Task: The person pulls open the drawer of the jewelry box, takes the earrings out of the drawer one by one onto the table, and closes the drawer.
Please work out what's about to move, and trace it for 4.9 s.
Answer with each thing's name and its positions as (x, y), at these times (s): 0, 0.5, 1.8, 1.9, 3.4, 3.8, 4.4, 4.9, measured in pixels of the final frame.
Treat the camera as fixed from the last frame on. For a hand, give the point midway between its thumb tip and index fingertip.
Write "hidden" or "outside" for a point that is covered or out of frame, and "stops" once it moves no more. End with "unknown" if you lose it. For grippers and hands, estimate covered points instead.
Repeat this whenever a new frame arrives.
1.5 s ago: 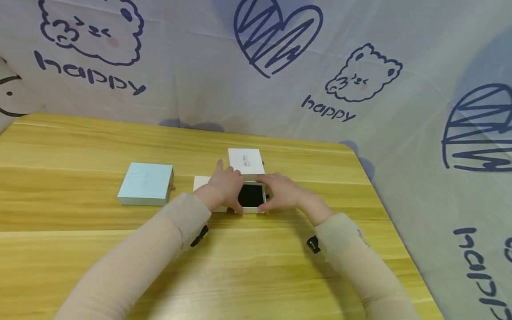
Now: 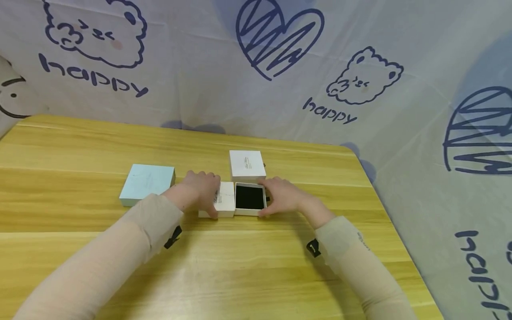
cream jewelry box sleeve: (218, 199) (218, 199) (219, 199) (219, 199) (203, 172) (205, 167) stops
cream drawer with black lining: (250, 199) (244, 200) (239, 200) (239, 200) hidden hidden hidden hidden
light blue jewelry box sleeve: (147, 185) (147, 185) (147, 185) (147, 185) (147, 185) (147, 185) (149, 187) (174, 204)
left hand: (218, 199) (219, 199) (219, 199) (219, 199) (200, 169) (202, 169) (158, 187) (183, 204)
right hand: (255, 195) (249, 196) (239, 195) (239, 195) (240, 196) (243, 198) (245, 200) (246, 201)

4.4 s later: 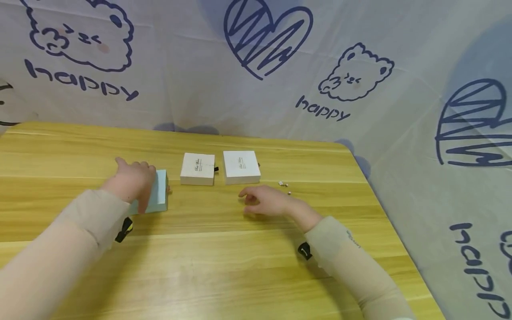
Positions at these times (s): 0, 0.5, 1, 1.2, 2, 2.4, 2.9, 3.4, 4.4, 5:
light blue jewelry box sleeve: (142, 191) (168, 207) (204, 211) (210, 210) (216, 207) (217, 207) (216, 207) (206, 208) (193, 206) (194, 206)
left hand: (151, 191) (176, 207) (211, 210) (218, 208) (223, 205) (223, 205) (222, 206) (213, 208) (199, 207) (216, 203)
right hand: (240, 201) (241, 202) (241, 203) (239, 202) (239, 204) (242, 203) (257, 202) (262, 202) stops

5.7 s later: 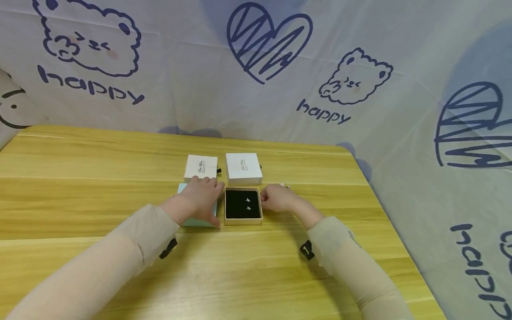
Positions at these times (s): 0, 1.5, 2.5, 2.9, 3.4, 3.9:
left hand: (222, 202) (234, 204) stops
right hand: (264, 201) (250, 193) (249, 199) (251, 198) (256, 190) (246, 193)

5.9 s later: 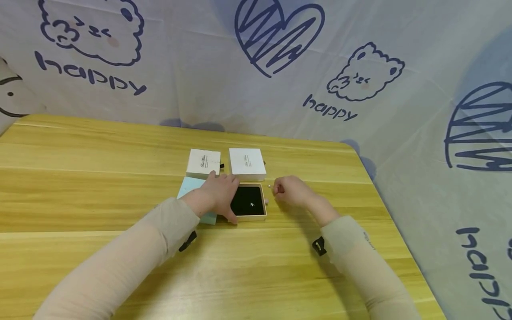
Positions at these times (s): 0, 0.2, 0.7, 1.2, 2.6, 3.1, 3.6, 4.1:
small silver star earring: (252, 204) (252, 204) (252, 204) (251, 205) (269, 192) (280, 197) stops
right hand: (274, 193) (274, 186) (256, 197) (254, 203) (269, 191) (280, 196) stops

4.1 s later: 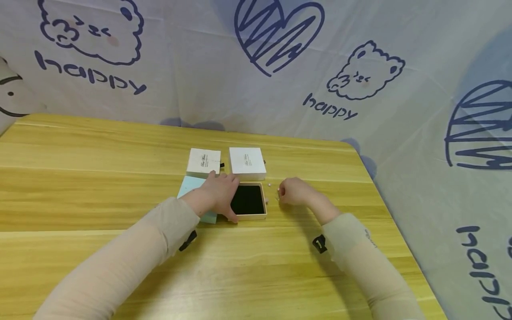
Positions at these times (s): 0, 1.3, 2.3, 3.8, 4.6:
tan drawer with black lining: (247, 201) (247, 201) (246, 201) (235, 203) (232, 202)
right hand: (281, 195) (250, 195) (250, 195) (230, 197) (237, 204)

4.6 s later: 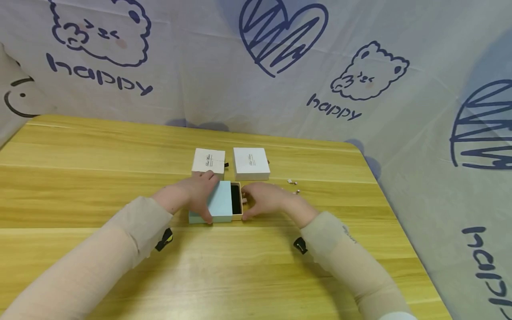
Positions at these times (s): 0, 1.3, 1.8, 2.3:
light blue jewelry box sleeve: (210, 202) (169, 199) (166, 175) (167, 169)
left hand: (217, 198) (176, 197) (173, 175) (183, 170)
right hand: (241, 204) (245, 202) (248, 202) (250, 192)

